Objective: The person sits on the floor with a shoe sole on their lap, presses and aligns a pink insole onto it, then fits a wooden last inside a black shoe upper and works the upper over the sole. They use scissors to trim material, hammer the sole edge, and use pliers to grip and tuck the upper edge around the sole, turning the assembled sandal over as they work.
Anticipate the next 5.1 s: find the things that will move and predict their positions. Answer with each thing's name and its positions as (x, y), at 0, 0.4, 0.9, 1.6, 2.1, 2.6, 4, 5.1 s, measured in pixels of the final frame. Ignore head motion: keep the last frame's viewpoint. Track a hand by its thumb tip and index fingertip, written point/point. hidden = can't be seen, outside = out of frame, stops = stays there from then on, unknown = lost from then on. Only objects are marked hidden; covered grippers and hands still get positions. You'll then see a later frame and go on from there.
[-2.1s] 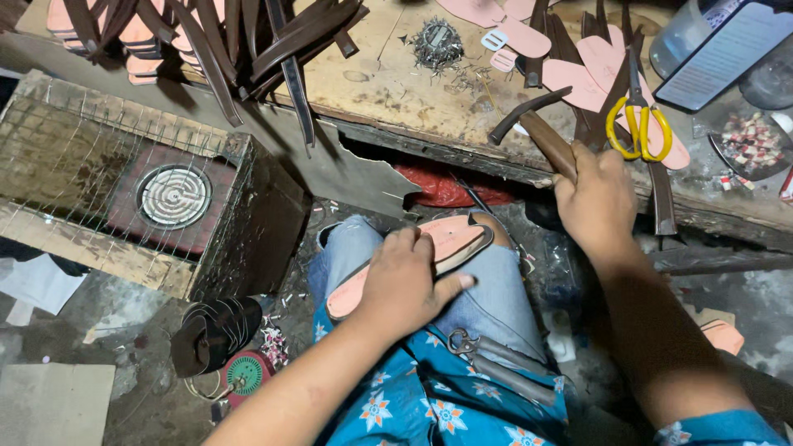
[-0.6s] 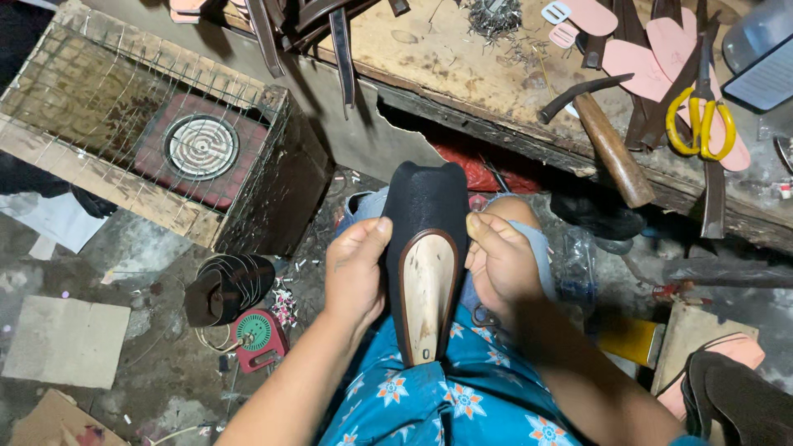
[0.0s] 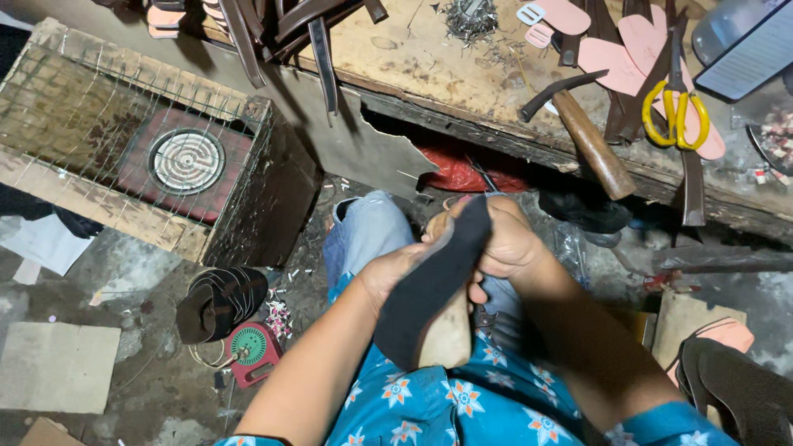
black shoe upper on wooden last with pink insole: (434, 291) (454, 235) (439, 224) (438, 230) (455, 216) (461, 222) (475, 186) (453, 228)
metal pliers with grey handles: (504, 324) (504, 324) (539, 264) (531, 249) (509, 213) (511, 229) (580, 214) (557, 309)
left hand: (425, 256)/(464, 273) (449, 237)/(442, 205) (471, 234)/(468, 196) (476, 239)/(477, 200) (472, 209)/(469, 186) (471, 205)/(478, 190) (469, 201)/(465, 154) (436, 264)/(442, 229)
right hand: (454, 221)/(451, 230) (494, 297)/(496, 263) (508, 289)/(516, 275) (506, 270)/(520, 258) (485, 228)/(499, 222) (493, 257)/(507, 252) (523, 247)/(533, 225) (508, 290)/(471, 271)

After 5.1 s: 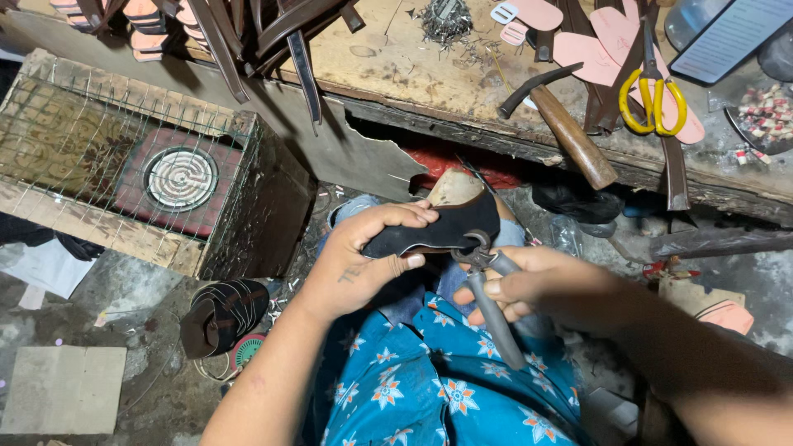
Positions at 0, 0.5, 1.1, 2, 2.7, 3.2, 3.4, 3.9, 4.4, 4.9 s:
black shoe upper on wooden last with pink insole: (434, 227) (402, 227) (401, 221) (401, 222) (406, 226) (408, 222) (409, 223) (378, 220) (372, 247) (369, 225)
metal pliers with grey handles: (493, 295) (407, 272) (392, 257) (394, 259) (393, 262) (407, 264) (397, 270) (469, 185) (469, 224) (475, 260)
left hand: (420, 263)/(423, 229) (365, 268)/(376, 235) (365, 258)/(370, 220) (359, 256)/(367, 218) (376, 243)/(381, 223) (380, 257)/(377, 212) (365, 272)/(370, 215) (317, 245)/(318, 219) (360, 266)/(373, 264) (348, 229)/(375, 218)
right hand: (493, 284)/(458, 268) (400, 280)/(415, 262) (392, 265)/(400, 248) (390, 265)/(400, 251) (406, 283)/(411, 270) (404, 283)/(402, 255) (401, 287)/(410, 269) (462, 166)/(448, 182) (441, 256)/(428, 235) (446, 277)/(444, 264)

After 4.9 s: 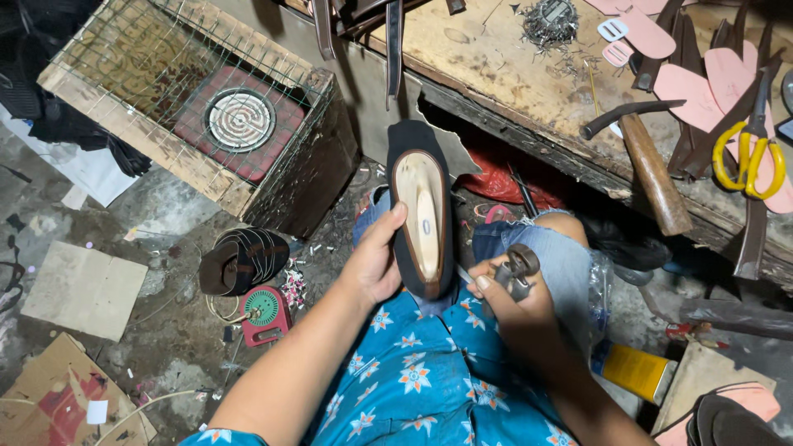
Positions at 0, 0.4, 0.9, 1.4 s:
black shoe upper on wooden last with pink insole: (420, 211) (416, 217) (403, 211) (410, 196)
metal pliers with grey handles: (515, 273) (504, 275) (472, 267) (522, 242)
left hand: (399, 209)/(427, 205) (393, 200)/(425, 203) (396, 216)/(411, 207) (395, 230)/(405, 217)
right hand: (482, 282)/(482, 269) (470, 288)/(482, 264) (449, 261)/(466, 250) (481, 250)/(491, 229)

